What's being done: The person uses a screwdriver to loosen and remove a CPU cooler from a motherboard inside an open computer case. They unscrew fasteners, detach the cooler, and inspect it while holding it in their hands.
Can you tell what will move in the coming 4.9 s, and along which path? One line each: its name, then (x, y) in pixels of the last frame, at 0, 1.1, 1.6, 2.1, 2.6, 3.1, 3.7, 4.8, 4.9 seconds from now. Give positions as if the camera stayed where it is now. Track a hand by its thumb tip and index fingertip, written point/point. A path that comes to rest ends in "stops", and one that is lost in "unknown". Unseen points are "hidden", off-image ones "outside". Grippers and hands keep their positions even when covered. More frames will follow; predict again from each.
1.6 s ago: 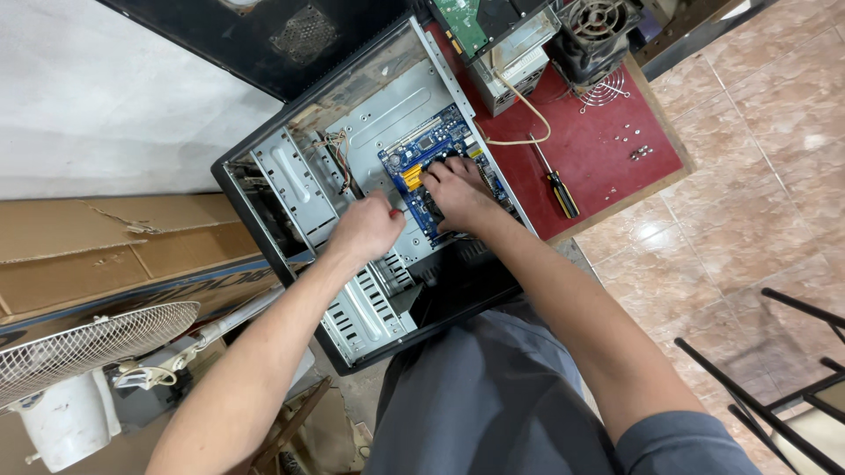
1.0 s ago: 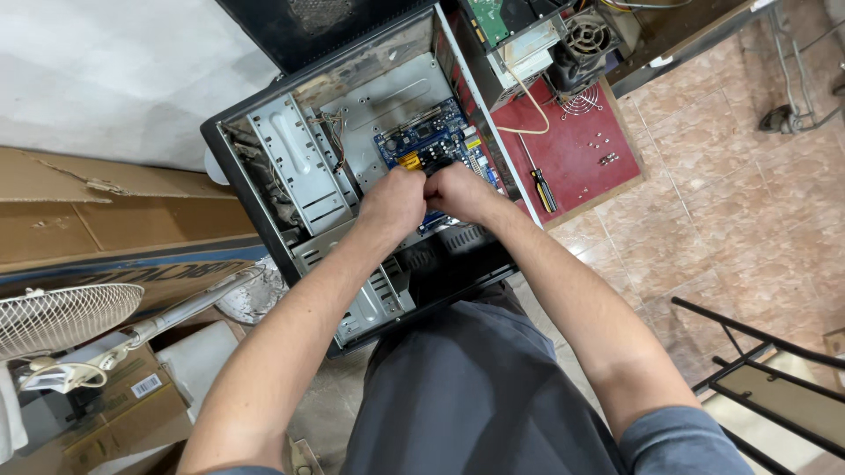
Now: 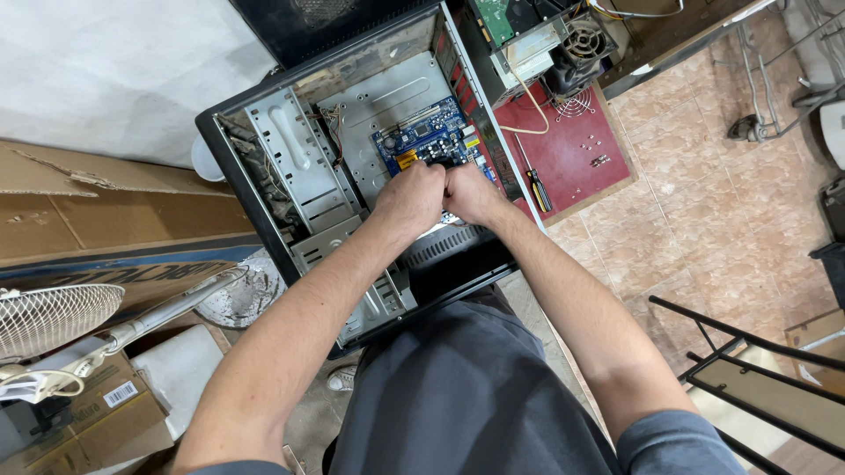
red and blue handled screwdriver: (445, 197) (443, 190) (442, 192) (439, 192) (437, 193) (476, 166) (480, 170) (471, 146) (466, 135)
left hand: (433, 197)/(435, 190) (442, 209)/(436, 188) (443, 211)/(435, 193) (437, 212)/(435, 190) (437, 209)/(431, 191) (464, 184)/(464, 183) (479, 179)/(474, 178) (471, 160)/(468, 142) (464, 150)/(463, 134)
right hand: (437, 197)/(445, 200) (440, 206)/(444, 176) (443, 208)/(450, 184) (429, 207)/(439, 181) (436, 209)/(443, 186) (473, 178)/(482, 161) (483, 183)/(485, 164) (471, 156)/(479, 134) (465, 146)/(476, 126)

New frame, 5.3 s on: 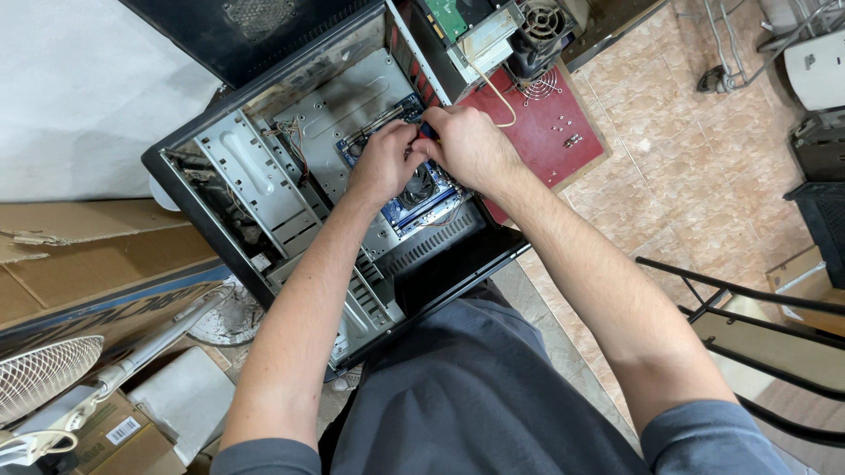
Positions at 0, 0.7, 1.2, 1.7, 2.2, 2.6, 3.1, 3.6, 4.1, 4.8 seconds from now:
red and blue handled screwdriver: (422, 135) (420, 143) (419, 146) (416, 152) (419, 143) (389, 152) (384, 156) (392, 158) hidden hidden
left hand: (419, 150)/(421, 135) (419, 153)/(422, 150) (428, 159)/(419, 143) (428, 156)/(429, 143) (422, 153)/(422, 140) (396, 172)/(393, 166) (391, 172)/(390, 174) (410, 206)/(395, 191) (428, 206)/(391, 175) (421, 209)/(401, 177)
right hand: (420, 148)/(428, 125) (419, 154)/(416, 132) (424, 158)/(425, 138) (427, 153)/(420, 136) (422, 150)/(428, 133) (385, 166)/(392, 150) (383, 169)/(385, 151) (406, 174)/(408, 171) (407, 170)/(422, 176) (395, 179)/(416, 177)

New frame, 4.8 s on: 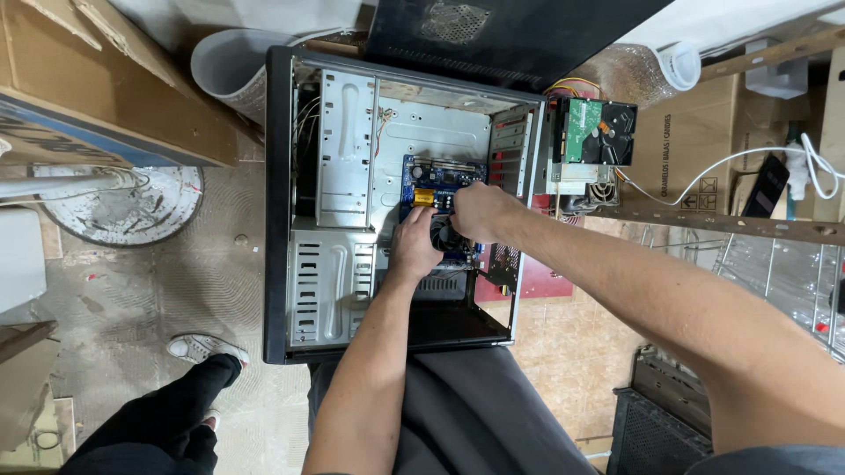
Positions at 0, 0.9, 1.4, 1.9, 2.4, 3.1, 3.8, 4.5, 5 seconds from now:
red and blue handled screwdriver: hidden hidden (459, 207) hidden hidden (465, 215) (439, 202) (453, 208) (454, 212)
right hand: (457, 221)/(469, 229) (464, 222)/(466, 222) (455, 216)/(473, 227) (463, 223)/(477, 229) (468, 224)/(472, 228) (456, 225)/(477, 239) (466, 220)/(454, 212) (464, 213)/(456, 210) (457, 218)/(463, 219)

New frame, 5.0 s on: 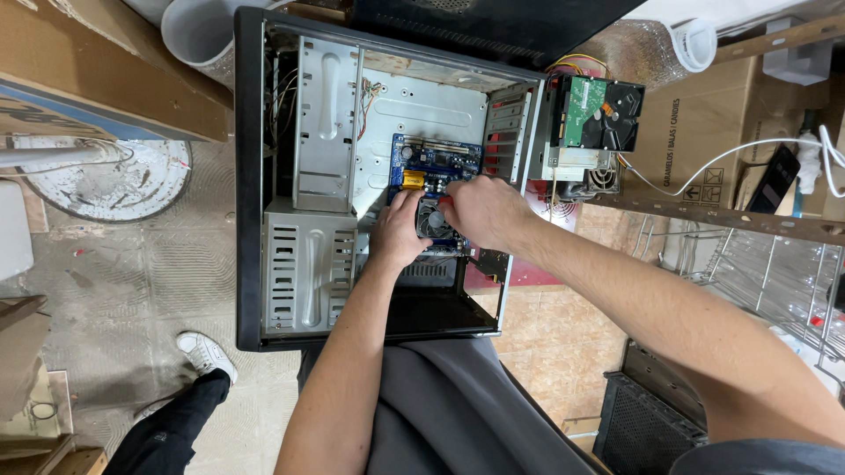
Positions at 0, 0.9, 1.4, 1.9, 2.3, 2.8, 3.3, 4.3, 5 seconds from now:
left hand: (430, 244)/(423, 194) (429, 243)/(423, 195) (429, 243)/(424, 195) (425, 230)/(398, 210) (441, 213)/(454, 170) (453, 205)/(451, 199) (445, 208)/(442, 206) (443, 213)/(436, 211) (420, 209)/(424, 191)
right hand: (447, 207)/(454, 208) (452, 207)/(466, 218) (446, 200)/(462, 220) (442, 210)/(459, 222) (434, 216)/(442, 207) (422, 241)/(436, 199) (421, 232)/(421, 199) (413, 229)/(412, 201) (416, 246)/(429, 195)

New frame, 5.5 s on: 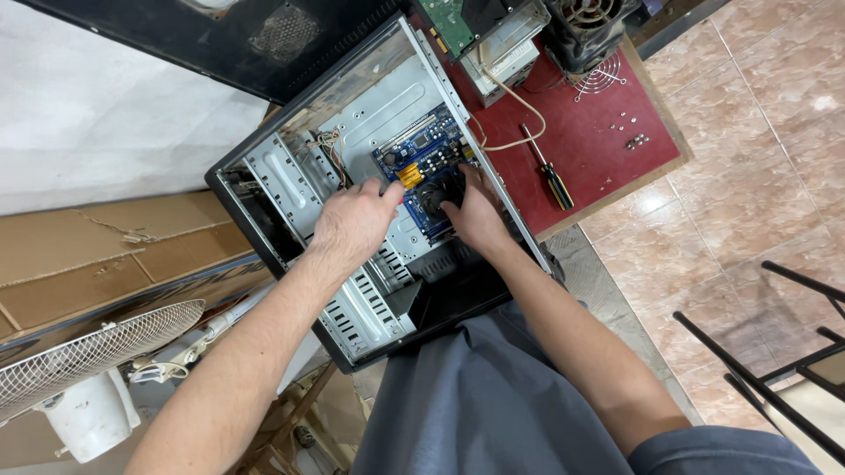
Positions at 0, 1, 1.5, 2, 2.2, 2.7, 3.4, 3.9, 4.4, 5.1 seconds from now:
red and blue handled screwdriver: (401, 205) (426, 211) (465, 194) (464, 191) (460, 189) (459, 195) (510, 194) (509, 191) (510, 189) (614, 159)
left hand: (393, 214)/(392, 197) (383, 225)/(390, 202) (424, 195)/(435, 179) (432, 188)/(442, 183) (430, 187)/(439, 182) (427, 178)/(432, 188) (384, 209)/(377, 213) (386, 206)/(378, 211) (384, 204)/(376, 211) (388, 212)/(381, 214)
right hand: (445, 203)/(461, 166) (435, 215)/(430, 202) (456, 208)/(474, 195) (445, 207)/(463, 198) (444, 206)/(459, 198) (445, 212)/(460, 205) (510, 202)/(520, 193) (505, 196)/(519, 189) (505, 195)/(520, 186) (611, 169)/(612, 167)

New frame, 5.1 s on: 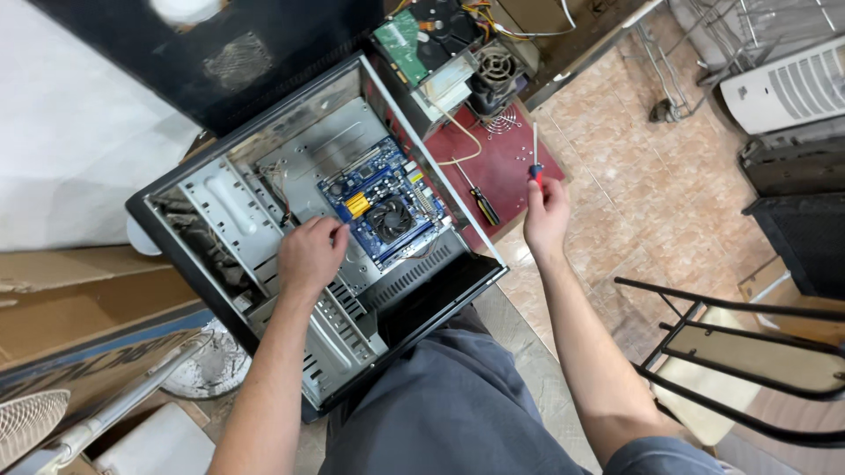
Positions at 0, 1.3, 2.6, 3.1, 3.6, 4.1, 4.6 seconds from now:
red and blue handled screwdriver: (536, 172) (493, 188) stops
left hand: (349, 232)/(341, 236) (376, 219)/(363, 214) (379, 222)/(371, 220) (373, 221)/(364, 223) stops
right hand: (534, 181)/(533, 181) (398, 202)/(391, 196) (407, 269)/(411, 268) (407, 260)/(407, 264) (403, 260)/(406, 265) (399, 271)/(401, 274) (400, 277)/(404, 280)

